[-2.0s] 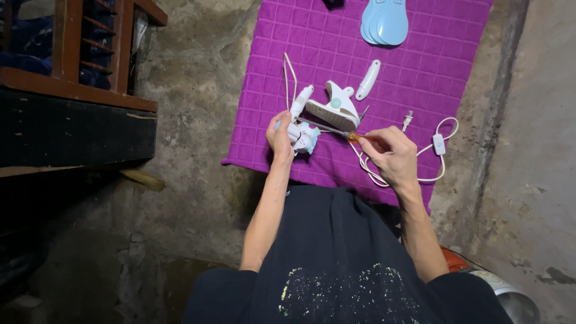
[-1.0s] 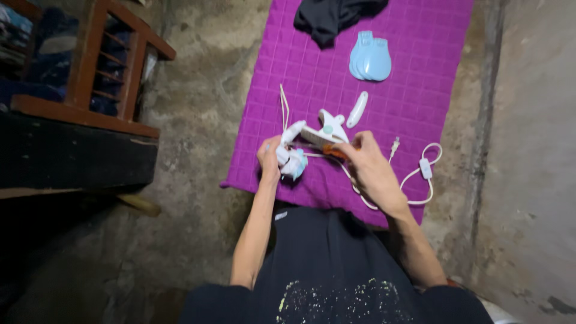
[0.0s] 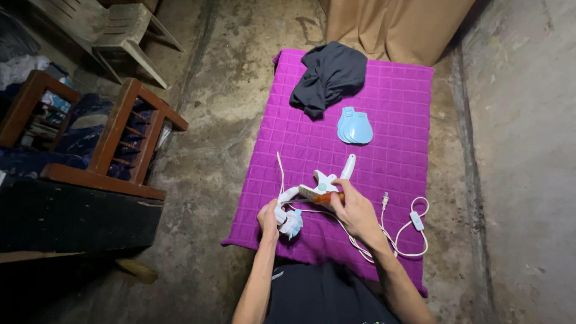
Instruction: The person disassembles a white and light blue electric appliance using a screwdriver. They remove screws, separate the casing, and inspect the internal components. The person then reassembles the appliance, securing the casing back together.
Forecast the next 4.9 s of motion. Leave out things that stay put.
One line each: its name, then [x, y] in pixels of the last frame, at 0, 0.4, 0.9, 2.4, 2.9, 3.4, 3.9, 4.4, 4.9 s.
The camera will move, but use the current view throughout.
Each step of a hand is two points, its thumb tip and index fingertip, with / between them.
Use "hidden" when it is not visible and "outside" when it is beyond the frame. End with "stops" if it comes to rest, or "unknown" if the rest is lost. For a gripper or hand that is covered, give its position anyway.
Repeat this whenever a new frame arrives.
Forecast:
orange-handled screwdriver: [318, 199] [329, 200] [334, 197] [331, 195] [329, 194] [327, 190] [327, 195] [327, 200] [333, 198]
white and blue fan motor with cord: [289, 222] [297, 226] [305, 224] [304, 225] [304, 224] [303, 223] [300, 229] [299, 233] [303, 230]
left hand: [275, 199]/[279, 201] [283, 204]/[288, 206] [291, 203]/[296, 205] [288, 206]/[294, 207] [289, 206]/[294, 208] [288, 205]/[293, 206] [286, 211]/[293, 210] [290, 215]/[298, 217] [293, 213]/[297, 216]
right hand: [332, 196]/[334, 183] [348, 189]/[352, 189] [356, 188]/[358, 187] [350, 183]/[356, 186] [348, 182]/[351, 177] [344, 177]/[345, 171] [342, 189]/[343, 173] [347, 183]/[350, 184] [352, 187]/[358, 184]

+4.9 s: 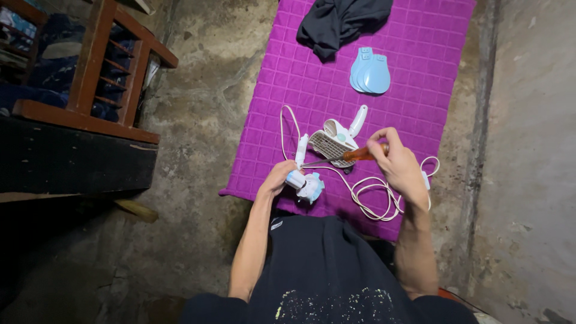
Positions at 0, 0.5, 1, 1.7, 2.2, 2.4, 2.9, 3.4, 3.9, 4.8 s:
orange-handled screwdriver: [347, 157] [343, 157] [341, 156] [347, 157] [342, 167] [342, 162] [334, 159] [322, 164] [317, 163] [315, 158]
white and blue fan motor with cord: [306, 184] [304, 184] [305, 185] [303, 188] [307, 190] [303, 190] [302, 192] [295, 194] stops
right hand: [370, 146]/[376, 143] [365, 143]/[374, 147] [357, 153]/[368, 142] [372, 131]/[379, 137] [359, 148]/[359, 141] [367, 140]/[372, 152] [349, 146]/[357, 141] [331, 173]/[336, 162] [333, 165]/[338, 150] [323, 147]/[337, 148]

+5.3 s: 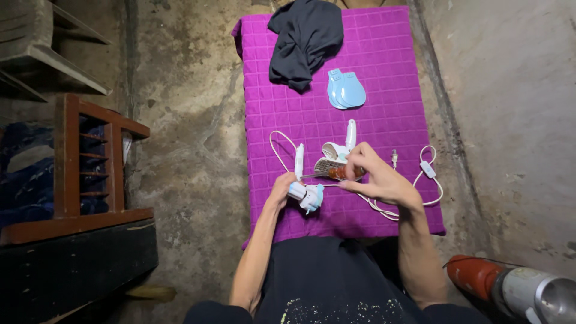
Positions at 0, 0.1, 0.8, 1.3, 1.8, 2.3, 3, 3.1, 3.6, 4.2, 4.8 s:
orange-handled screwdriver: [331, 173] [333, 169] [339, 165] [338, 166] [336, 163] [334, 159] [335, 156] [334, 157] [325, 168] [394, 136] [361, 143]
white and blue fan motor with cord: [307, 195] [307, 196] [304, 195] [305, 195] [306, 196] [304, 195] [306, 195] [305, 195] [310, 198] [291, 193] [280, 193]
left hand: [297, 177]/[301, 180] [296, 176]/[300, 179] [294, 176]/[297, 177] [296, 177]/[298, 178] [296, 179]/[299, 180] [294, 177]/[297, 178] [297, 178]/[300, 178] [297, 178]/[300, 178] [308, 180]/[309, 177] [278, 180]/[280, 180] [302, 177]/[291, 170]
right hand: [343, 182]/[349, 171] [345, 157]/[351, 152] [362, 147]/[370, 146] [362, 144]/[362, 136] [359, 157]/[366, 150] [358, 147]/[360, 145] [361, 153]/[363, 147] [363, 149]/[368, 139] [356, 143]/[342, 159] [452, 143]/[431, 145] [372, 155]/[375, 150]

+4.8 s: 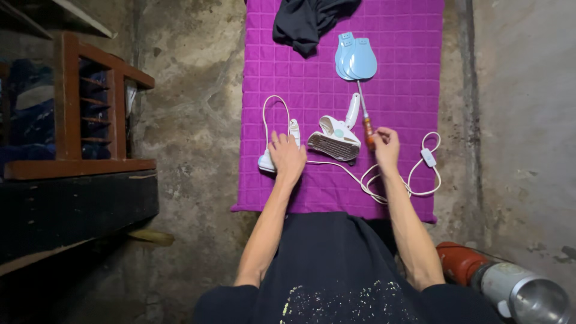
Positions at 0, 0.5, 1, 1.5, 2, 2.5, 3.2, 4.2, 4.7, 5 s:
white and blue fan motor with cord: [272, 163] [287, 169] stops
white plastic arm casing half: [294, 131] [308, 126] [323, 126] [321, 130] [298, 131] [321, 153] [325, 162] [322, 160] [329, 156] [329, 156]
left hand: [300, 148]/[290, 139] [301, 141]/[296, 136] [320, 149]/[322, 142] [324, 152]/[324, 144] [299, 150]/[299, 146] [309, 167]/[313, 164] [326, 148]/[323, 139] [310, 148]/[315, 138] [321, 145]/[329, 148] [328, 153]/[329, 148]
right hand: [377, 134]/[381, 129] [369, 145]/[371, 141] [336, 155]/[336, 142] [334, 157]/[336, 149] [319, 170]/[321, 168] [341, 142]/[334, 133] [329, 148]/[325, 134] [324, 149]/[326, 145] [334, 145]/[335, 144] [336, 145]/[331, 151]

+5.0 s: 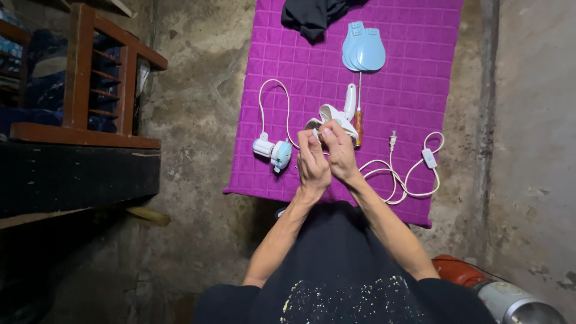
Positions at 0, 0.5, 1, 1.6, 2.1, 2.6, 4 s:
orange-handled screwdriver: [358, 112] [358, 112] [358, 112] [358, 112] [377, 108] [360, 111] [286, 130]
white plastic arm casing half: [318, 140] [345, 144] [344, 144] [316, 144] [307, 137] [293, 123] [265, 87]
left hand: [315, 136]/[318, 132] [359, 145]/[340, 133] [357, 151]/[338, 137] [304, 120]/[325, 137] [300, 123]/[305, 123] [297, 115]/[288, 96] [263, 84]/[273, 73]
right hand: [327, 130]/[322, 136] [347, 91]/[321, 120] [325, 110]/[323, 133] [366, 115]/[376, 114] [376, 131]/[390, 129] [405, 157]/[403, 141] [319, 170]/[322, 156]

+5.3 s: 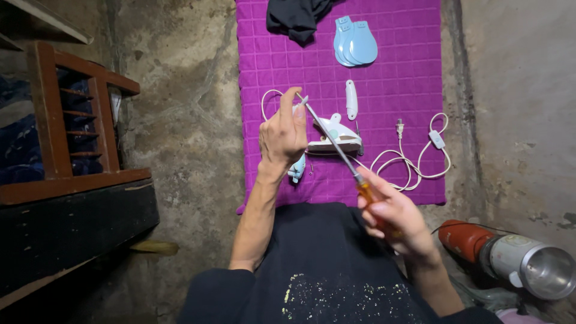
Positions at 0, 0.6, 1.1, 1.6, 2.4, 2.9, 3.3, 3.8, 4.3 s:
orange-handled screwdriver: [356, 176] [352, 164] [338, 164] [333, 159] [332, 155] [335, 161] [339, 151] [346, 142] [407, 112]
white plastic arm casing half: [298, 108] [303, 111] [289, 122] [287, 121] [288, 122] [283, 124] [281, 131] [282, 132] [289, 129]
left hand: [300, 108]/[298, 90] [301, 111]/[300, 86] [290, 121]/[288, 112] [288, 123]/[286, 116] [287, 124]/[285, 114] [284, 125]/[282, 117] [282, 131]/[280, 123] [282, 132]/[282, 122] [289, 129]/[290, 120]
right hand: [378, 199]/[368, 167] [357, 195]/[360, 164] [343, 179]/[341, 151] [337, 174]/[331, 155] [338, 171]/[337, 151] [341, 174]/[341, 162] [393, 141]/[362, 150] [383, 146]/[381, 140] [448, 130]/[432, 126]

